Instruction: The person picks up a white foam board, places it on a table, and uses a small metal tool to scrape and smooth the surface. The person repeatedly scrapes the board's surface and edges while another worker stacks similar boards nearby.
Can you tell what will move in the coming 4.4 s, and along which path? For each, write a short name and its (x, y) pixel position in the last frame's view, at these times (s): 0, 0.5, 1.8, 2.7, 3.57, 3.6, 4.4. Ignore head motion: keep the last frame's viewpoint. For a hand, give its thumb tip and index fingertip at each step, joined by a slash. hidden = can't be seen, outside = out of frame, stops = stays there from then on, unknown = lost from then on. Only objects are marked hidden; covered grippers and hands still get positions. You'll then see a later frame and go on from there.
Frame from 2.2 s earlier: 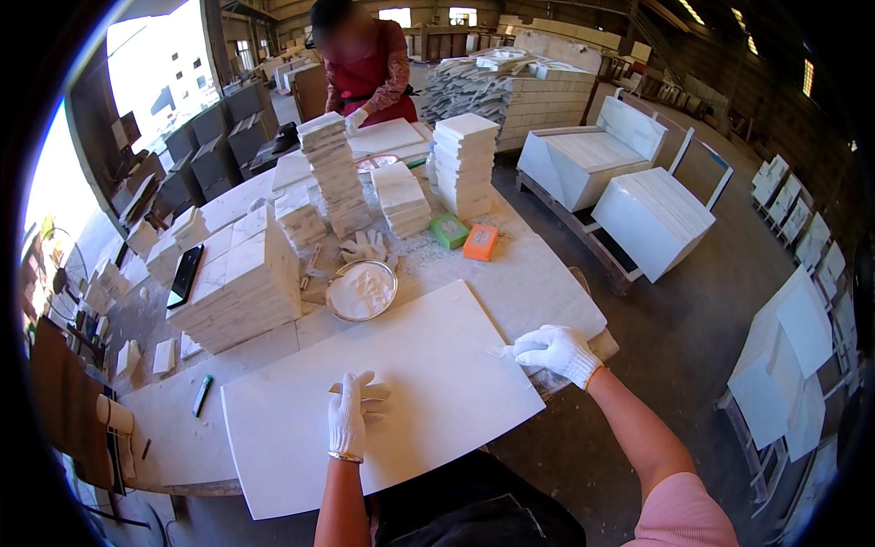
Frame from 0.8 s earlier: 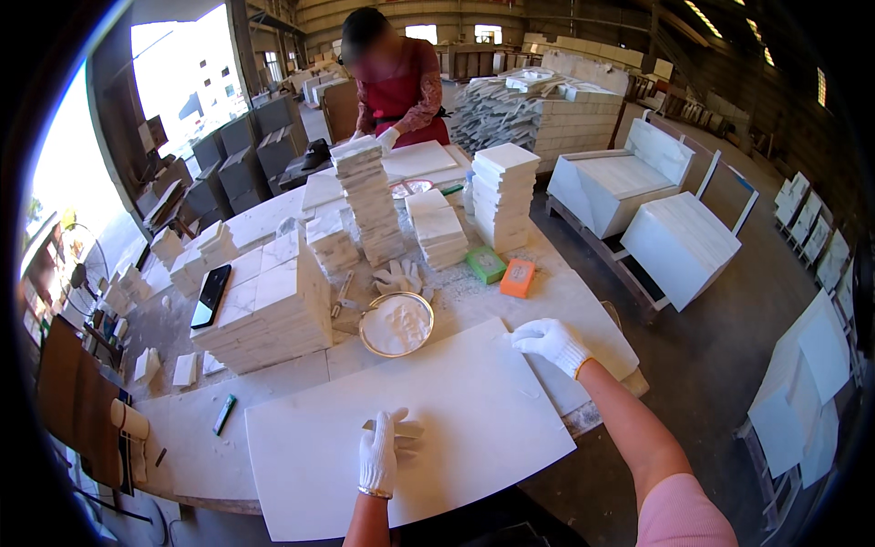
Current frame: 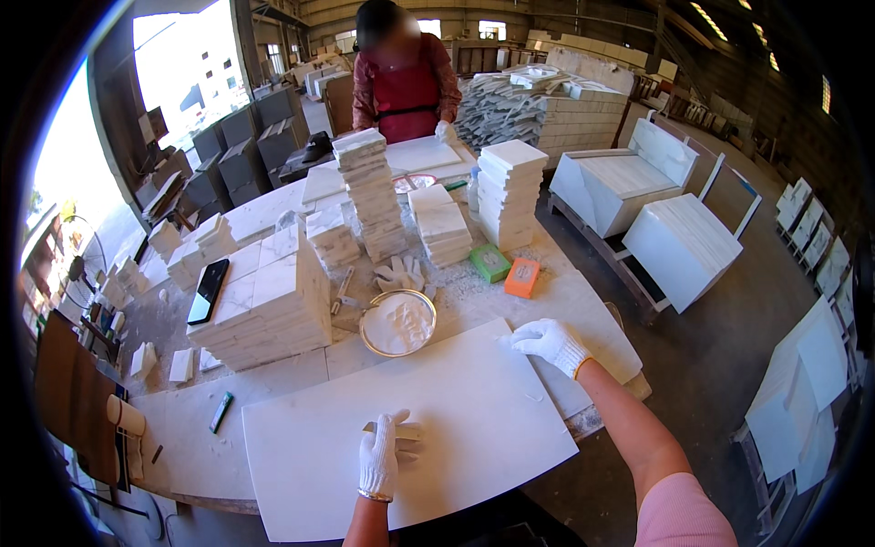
small metal scraper blade: (395, 431) (395, 431) hidden (393, 435) (398, 437) (406, 449) (487, 516)
small translucent glue bottle: (509, 341) (508, 340) (505, 338) (461, 279) (445, 283) stops
right hand: (517, 348)/(516, 340) (517, 347)/(517, 341) (512, 342)/(511, 338) (466, 291)/(472, 280) (487, 455)/(486, 438) (483, 463)/(480, 446) (497, 534)/(496, 518)

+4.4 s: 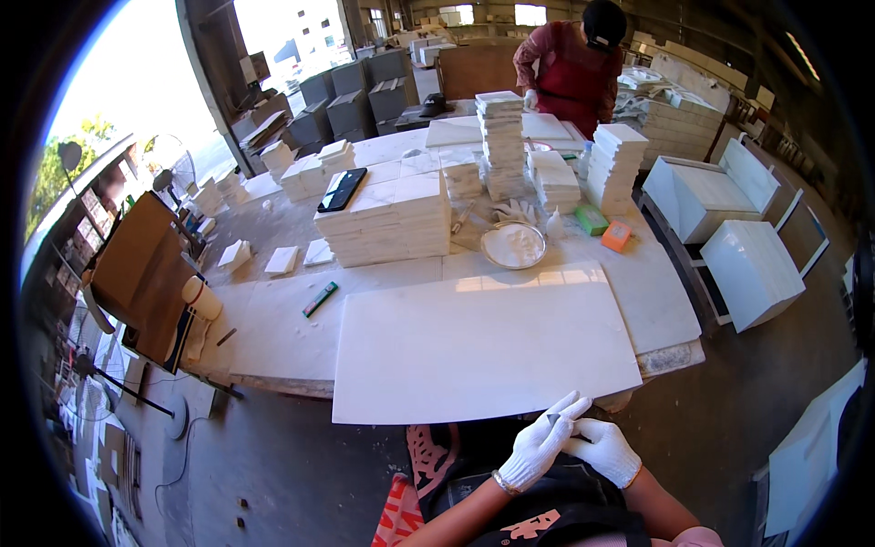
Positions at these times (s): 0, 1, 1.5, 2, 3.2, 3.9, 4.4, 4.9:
small metal scraper blade: (558, 421) (624, 395) (636, 387) (635, 382) (615, 362) (635, 377) (633, 371) (622, 351)
left hand: (568, 419)/(582, 402) (521, 379)/(511, 351) (535, 330)/(527, 302) (531, 331)/(527, 302) (534, 333)/(532, 303) stops
right hand: (560, 444)/(561, 431) (622, 414)/(630, 389) (630, 402)/(639, 379) (635, 391)/(637, 377) (616, 372)/(620, 361) (632, 385)/(637, 370) (631, 377)/(634, 364) (619, 359)/(624, 347)

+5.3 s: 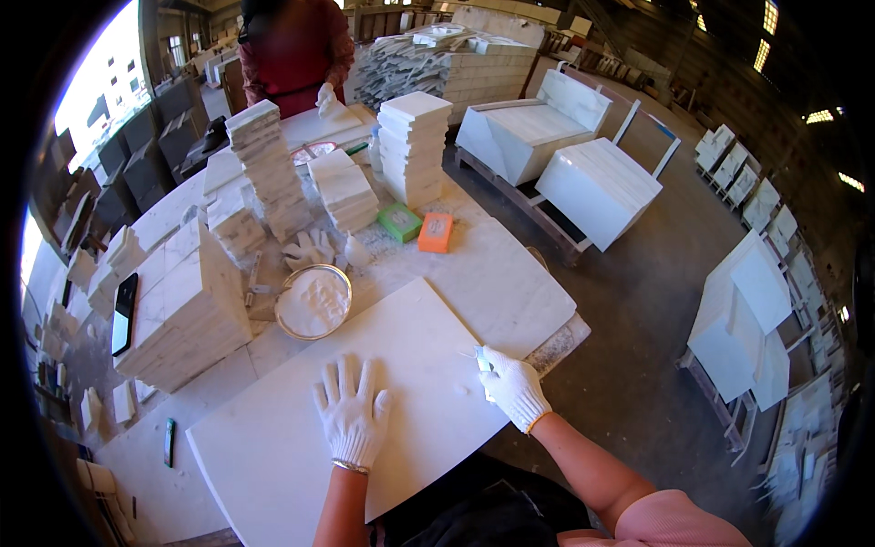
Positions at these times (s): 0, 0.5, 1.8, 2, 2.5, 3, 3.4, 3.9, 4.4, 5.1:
small metal scraper blade: (483, 361) (461, 354) (473, 354) (464, 350) (454, 324) (431, 304) (426, 303) (417, 299) (429, 303) (420, 296)
right hand: (485, 370)/(482, 351) (460, 361)/(456, 351) (478, 361)/(473, 348) (472, 357)/(465, 342) (453, 335)/(448, 319) (431, 315)/(429, 301) (425, 310)/(424, 299) (414, 298)/(416, 300) (427, 311)/(427, 302) (419, 303)/(418, 294)

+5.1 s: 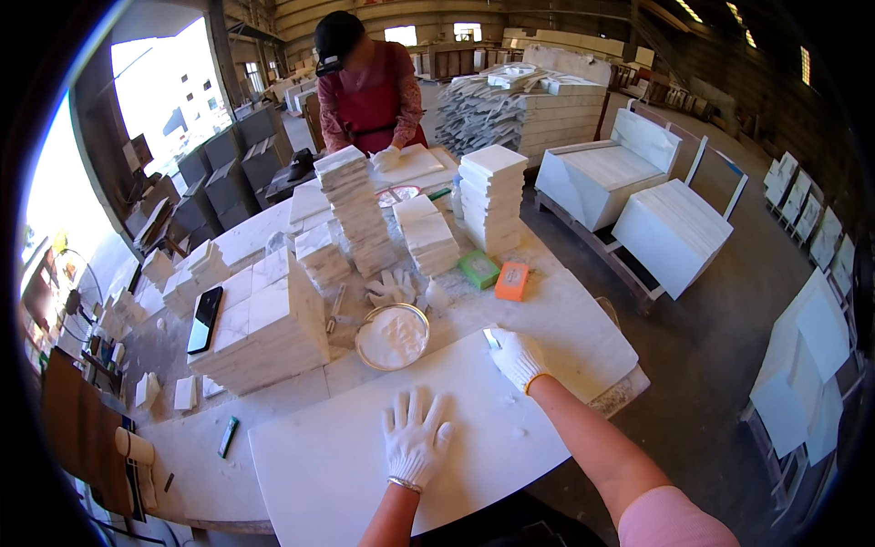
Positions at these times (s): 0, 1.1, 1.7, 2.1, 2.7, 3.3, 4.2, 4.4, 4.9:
small metal scraper blade: (492, 341) (434, 366) (503, 371) (554, 349) (574, 369) (539, 369) (528, 357) stops
left hand: (449, 427)/(441, 398) (437, 420)/(413, 393) unknown
right hand: (491, 347)/(491, 339) (447, 374)/(446, 376) (512, 379)/(509, 384) (544, 351)/(541, 353) (568, 368)/(564, 369) (539, 369)/(541, 369) (524, 363)/(524, 351) stops

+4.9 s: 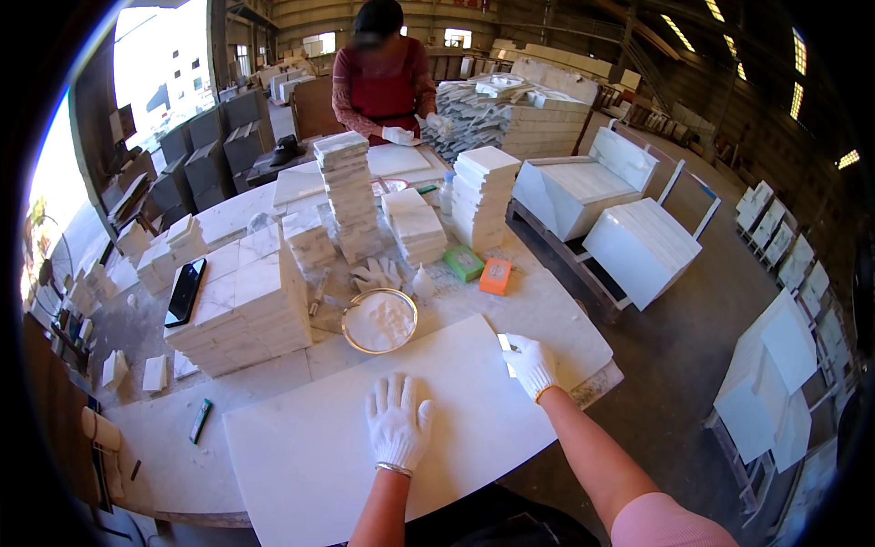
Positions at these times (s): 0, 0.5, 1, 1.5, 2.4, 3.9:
large white rectangular board: (394, 428) (394, 428) (394, 428) (394, 428) (394, 428) (393, 448)
small metal scraper blade: (506, 350) (507, 347) (503, 344) (505, 334) (508, 318) (551, 469)
right hand: (504, 354)/(503, 339) (505, 349)/(502, 337) (502, 350)/(500, 340) (502, 341)/(500, 326) (512, 322)/(514, 324) (556, 471)/(554, 475)

